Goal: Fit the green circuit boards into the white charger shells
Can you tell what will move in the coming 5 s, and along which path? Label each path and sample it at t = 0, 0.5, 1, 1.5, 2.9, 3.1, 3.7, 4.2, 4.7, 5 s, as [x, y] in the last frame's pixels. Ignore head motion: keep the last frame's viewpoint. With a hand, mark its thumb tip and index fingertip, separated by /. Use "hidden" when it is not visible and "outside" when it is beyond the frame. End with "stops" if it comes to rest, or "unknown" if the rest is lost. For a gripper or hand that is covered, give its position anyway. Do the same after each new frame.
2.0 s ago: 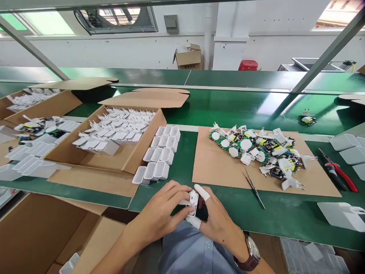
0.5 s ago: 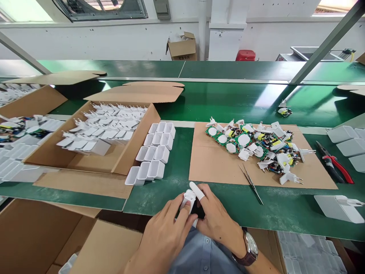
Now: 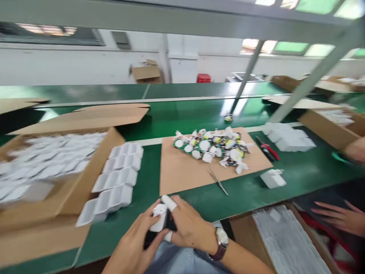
white charger with plug cap: [159, 218] [213, 199] [261, 184] stops
green circuit board with white plug cap: [229, 118] [229, 118] [229, 118] [229, 118] [208, 110] [197, 112] [178, 192] [178, 190] [189, 195] [175, 206]
white charger shell: [121, 196] [121, 196] [121, 196] [121, 196] [121, 196] [121, 196] [123, 194] [124, 192] [176, 201] [177, 205]
metal tweezers: [218, 182] [218, 182] [218, 182] hidden [223, 180] [221, 179] [211, 181] stops
left hand: [162, 226]/[162, 219] [223, 209]/[219, 199] [261, 189]/[264, 184] [251, 180]/[259, 171] [214, 110]/[203, 112] [200, 119]/[194, 114] [141, 186]/[152, 175] [119, 203]/[123, 204] [173, 215]/[173, 194] [173, 216]/[175, 191]
right hand: [167, 232]/[161, 200] [255, 199]/[262, 185] [279, 186]/[273, 174] [280, 203]/[282, 191] [229, 192]/[226, 183] [232, 192]/[227, 184] [206, 197]/[201, 185] [190, 193]/[177, 179] [201, 201]/[196, 182] [196, 210]/[185, 193]

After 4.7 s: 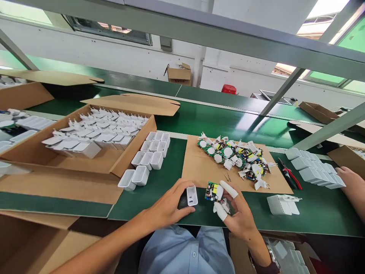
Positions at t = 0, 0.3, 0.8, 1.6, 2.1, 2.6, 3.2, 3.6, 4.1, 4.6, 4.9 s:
green circuit board with white plug cap: [214, 192] [206, 197] [202, 199] [197, 200] [197, 197] [197, 195] [196, 196] [199, 191] [201, 194] [206, 190] [200, 193]
white charger shell: [192, 196] [193, 199] [193, 201] [191, 200] [200, 196] [201, 196] [200, 197] [201, 201] [203, 201] [201, 200] [205, 194]
left hand: [190, 207]/[195, 188] [189, 207]/[197, 186] [189, 208]/[198, 187] [190, 209]/[196, 183] [184, 198]/[195, 186] [192, 206]/[197, 194] [192, 206]/[197, 194] [199, 212]/[197, 186] [201, 213]/[201, 188] [198, 214]/[199, 195] [187, 199]/[192, 199]
right hand: [220, 202]/[220, 183] [215, 208]/[214, 189] [213, 209]/[210, 188] [206, 210]/[201, 188] [207, 205]/[197, 197] [206, 206]/[197, 193] [207, 209]/[198, 198] [207, 193]/[201, 192] [208, 195]/[204, 193] [210, 201]/[207, 193] [212, 206]/[205, 195]

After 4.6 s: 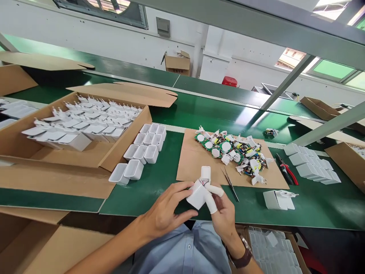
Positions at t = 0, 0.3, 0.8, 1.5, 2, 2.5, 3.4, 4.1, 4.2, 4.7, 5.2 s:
green circuit board with white plug cap: [202, 186] [196, 189] [205, 184] [196, 195] [196, 195] [195, 195] [192, 189] [196, 197] [197, 196] [211, 188] [225, 184]
white charger shell: [197, 196] [201, 189] [200, 193] [197, 201] [197, 202] [195, 201] [192, 195] [195, 204] [196, 203] [201, 198] [181, 188]
left hand: [193, 209]/[195, 191] [183, 194]/[188, 194] [195, 207]/[194, 186] [197, 206]/[199, 187] [199, 207]/[199, 187] [200, 208]/[198, 186] [199, 205]/[196, 179] [201, 217]/[200, 189] [201, 217]/[200, 191] [194, 204]/[202, 189] [185, 194]/[187, 177]
right hand: [206, 196]/[203, 188] [208, 201]/[201, 191] [207, 192]/[204, 188] [202, 195]/[198, 192] [201, 194]/[198, 191] [199, 194]/[195, 192] [198, 196]/[192, 194] [202, 191]/[196, 193] [204, 191]/[197, 193] [211, 185]/[206, 181] [232, 174]/[224, 175]

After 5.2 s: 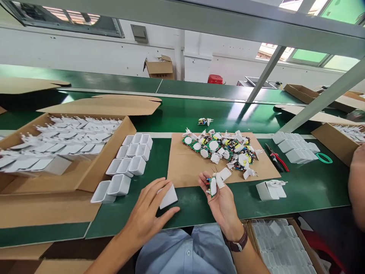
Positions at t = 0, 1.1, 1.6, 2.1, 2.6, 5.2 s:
green circuit board with white plug cap: [212, 185] [189, 196] [187, 199] [187, 212] [188, 216] [210, 194]
metal tweezers: [216, 183] [216, 183] [229, 183] [215, 202] [218, 207] [215, 180]
green circuit board with white plug cap: [204, 122] [204, 122] [204, 122] [204, 122] [204, 122] [190, 135]
left hand: [174, 202]/[173, 184] [193, 202]/[192, 183] [189, 204]/[191, 185] [187, 213]/[192, 197] [189, 220]/[192, 203] [190, 147]/[189, 142]
right hand: [217, 174]/[212, 175] [212, 191]/[212, 181] [227, 184]/[225, 179] [214, 203]/[212, 201] [213, 208]/[209, 210] [212, 198]/[211, 183]

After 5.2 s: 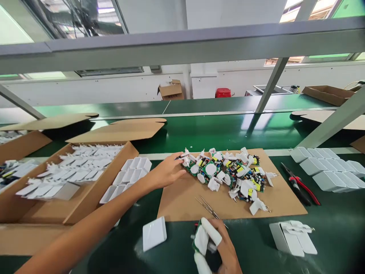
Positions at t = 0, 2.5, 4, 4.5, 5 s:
green circuit board with white plug cap: [202, 238] [180, 259] [178, 250] [191, 244] [168, 256]
white charger shell: [155, 234] [160, 239] [169, 236] [172, 238] [168, 246]
left hand: [185, 171]/[186, 164] [163, 250]/[167, 223] [169, 253]/[167, 218] [173, 251]/[160, 222] [164, 258]/[157, 226]
right hand: [205, 244]/[203, 221] outside/[190, 249] [190, 266]/[185, 242] [197, 267]/[198, 241] [181, 269]/[171, 248]

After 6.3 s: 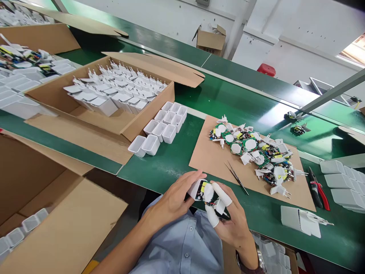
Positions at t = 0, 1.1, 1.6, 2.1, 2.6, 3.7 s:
green circuit board with white plug cap: [205, 191] [196, 189] [202, 189] [202, 187] [215, 187] [210, 183]
white charger shell: [196, 190] [198, 184] [207, 187] [207, 187] [215, 194] [213, 181]
left hand: [192, 192]/[202, 171] [192, 192]/[199, 170] [194, 193]/[199, 175] [194, 189]/[200, 174] [210, 199]/[215, 179] [202, 192]/[208, 185]
right hand: [212, 204]/[214, 184] [216, 200]/[209, 185] [214, 200]/[206, 190] [211, 199]/[204, 187] [220, 191]/[214, 186] [216, 194]/[211, 180]

